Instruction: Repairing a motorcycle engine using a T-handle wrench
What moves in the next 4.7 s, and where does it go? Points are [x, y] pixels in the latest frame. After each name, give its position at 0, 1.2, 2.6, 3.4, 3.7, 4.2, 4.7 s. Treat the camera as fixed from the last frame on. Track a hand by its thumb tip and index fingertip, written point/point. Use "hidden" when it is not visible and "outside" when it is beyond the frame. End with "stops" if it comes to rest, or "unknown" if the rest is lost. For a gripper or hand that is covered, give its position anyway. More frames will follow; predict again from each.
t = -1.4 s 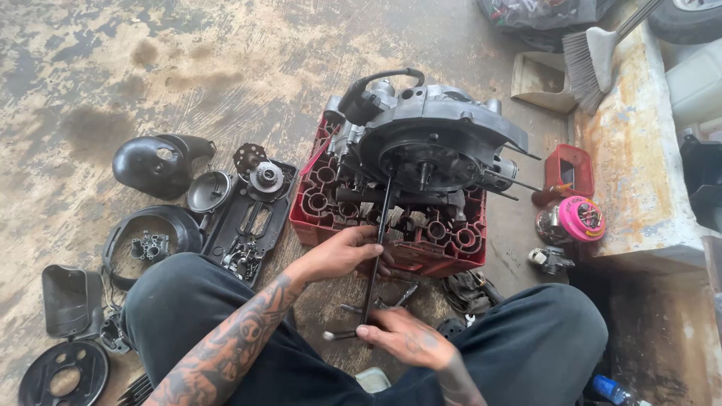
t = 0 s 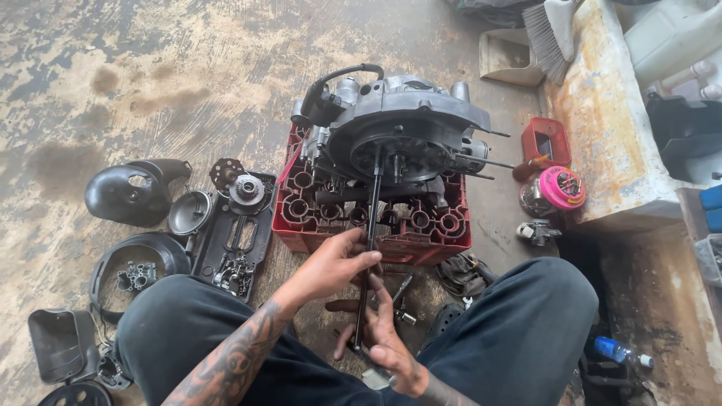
black T-handle wrench: [369, 250] [375, 241] [355, 244] [350, 236] [339, 236] [336, 235] [362, 239]
left hand: [380, 255]/[377, 258] [386, 243]/[382, 241] [314, 330]/[294, 326] [301, 322]/[296, 329] [298, 339]/[282, 327] [292, 308]/[277, 319] [320, 303]/[297, 321]
right hand: [374, 350]/[368, 274] [390, 353]/[377, 274] [331, 328]/[340, 335] [335, 332]/[338, 331] [328, 333]/[323, 326] [320, 329]/[320, 321] [365, 331]/[360, 336]

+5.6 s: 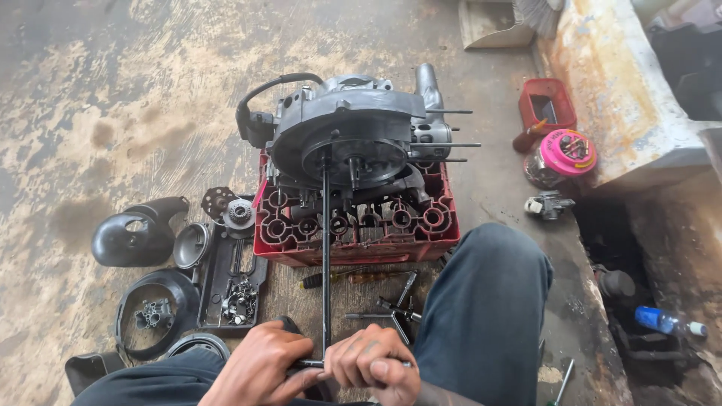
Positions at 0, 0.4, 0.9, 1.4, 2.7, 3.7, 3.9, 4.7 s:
black T-handle wrench: [326, 263] [332, 256] [338, 249] [336, 245] [351, 248] [342, 246] [335, 252] [351, 236]
left hand: [325, 376]/[294, 368] [317, 341]/[306, 360] [330, 344]/[330, 351] [381, 344]/[388, 364] [356, 238]/[361, 234] [345, 239]/[359, 229] [342, 237]/[353, 236] [353, 250]/[356, 231]
right hand: [370, 370]/[380, 384] [372, 352]/[390, 377] [376, 347]/[396, 371] [266, 369]/[299, 364] [364, 354]/[339, 367] [407, 376]/[423, 323] [357, 379]/[393, 321] [384, 341]/[357, 323]

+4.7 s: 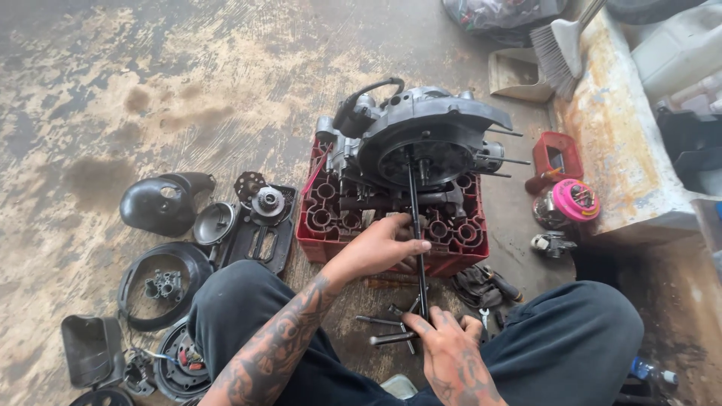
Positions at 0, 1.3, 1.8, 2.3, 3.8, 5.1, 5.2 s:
black T-handle wrench: [416, 235] [413, 237] [412, 242] [413, 243] [415, 251] stops
left hand: [430, 244]/[424, 231] [424, 247]/[415, 224] [425, 245]/[411, 223] [425, 257]/[424, 239] [417, 265]/[414, 243] [427, 261]/[441, 251] [426, 262]/[443, 247]
right hand: [430, 337]/[403, 318] [425, 344]/[386, 309] [391, 364]/[385, 345] [409, 334]/[428, 307] [404, 348]/[397, 334] [425, 349]/[392, 389] [429, 347]/[368, 375]

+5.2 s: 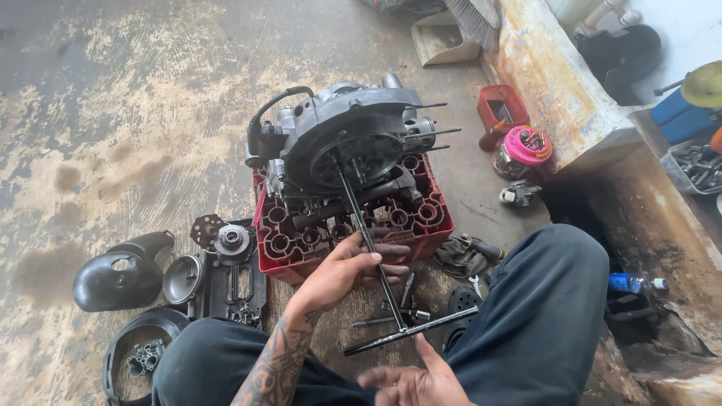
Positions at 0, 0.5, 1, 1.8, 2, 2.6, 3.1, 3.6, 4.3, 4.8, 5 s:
black T-handle wrench: [369, 245] [367, 246] [378, 259] [398, 249] [399, 240] [396, 232] [393, 230] [392, 226] [394, 239] stops
left hand: [380, 256]/[394, 235] [374, 257]/[391, 236] [391, 272]/[399, 259] [406, 268]/[407, 259] [409, 261]/[409, 247] [402, 260]/[393, 258] [401, 260]/[390, 255] [407, 295]/[388, 271] [399, 334]/[386, 328] [415, 330]/[397, 325] [418, 330]/[399, 325]
right hand: [416, 335]/[362, 383] [392, 346]/[402, 325] [409, 365]/[404, 350] [431, 307]/[426, 291] [429, 300]/[422, 284] [424, 294]/[431, 308] [423, 294]/[433, 307] [428, 293]/[415, 287] [471, 281]/[443, 281] [460, 272]/[462, 303] [464, 271]/[466, 303]

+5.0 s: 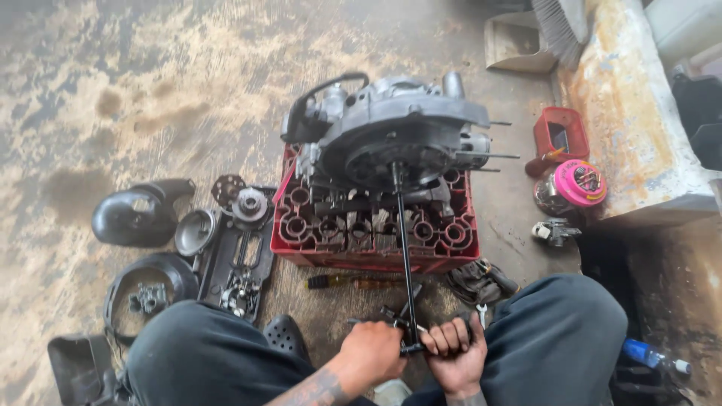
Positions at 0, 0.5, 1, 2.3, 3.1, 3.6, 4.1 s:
black T-handle wrench: [405, 261] [405, 264] [408, 263] [409, 260] [406, 244] [416, 261] [412, 265]
left hand: [410, 359]/[391, 346] [392, 357]/[394, 345] [389, 357]/[392, 346] [398, 353]/[402, 337] [412, 263]/[412, 250] [419, 259]/[410, 248] [412, 259]/[411, 248]
right hand: [474, 313]/[467, 347] [469, 317]/[461, 351] [475, 316]/[462, 348] [477, 337]/[462, 367] [362, 348]/[380, 336] [423, 352]/[426, 356] [437, 343]/[433, 340]

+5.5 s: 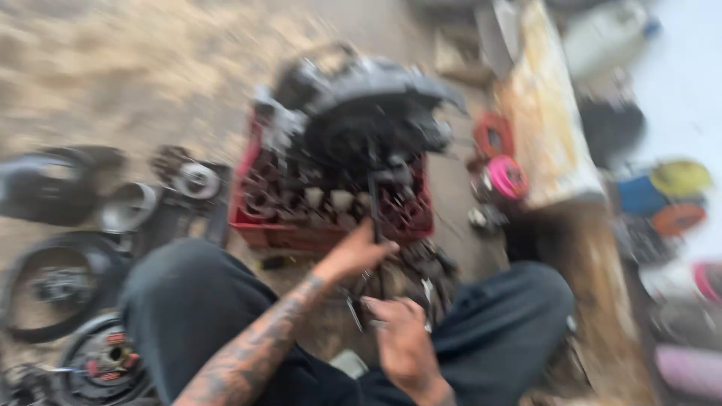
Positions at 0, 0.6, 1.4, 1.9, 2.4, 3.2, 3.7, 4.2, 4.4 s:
black T-handle wrench: [377, 239] [393, 242] [396, 243] [392, 250] [313, 251] [295, 244] [293, 242] [294, 238] [294, 236]
left hand: [396, 246]/[391, 218] [395, 234]/[401, 236] [392, 251]/[394, 236] [399, 270]/[403, 261] [321, 261]/[322, 246] [295, 256]/[301, 232] [293, 253]/[303, 234] [293, 249]/[296, 224] [297, 250]/[294, 225]
right hand: [382, 323]/[366, 303] [416, 321]/[378, 325] [416, 318]/[425, 308] [402, 322]/[386, 306] [328, 311]/[320, 300] [293, 316]/[293, 309] [292, 319]/[292, 304] [290, 315]/[290, 302] [295, 312]/[294, 299]

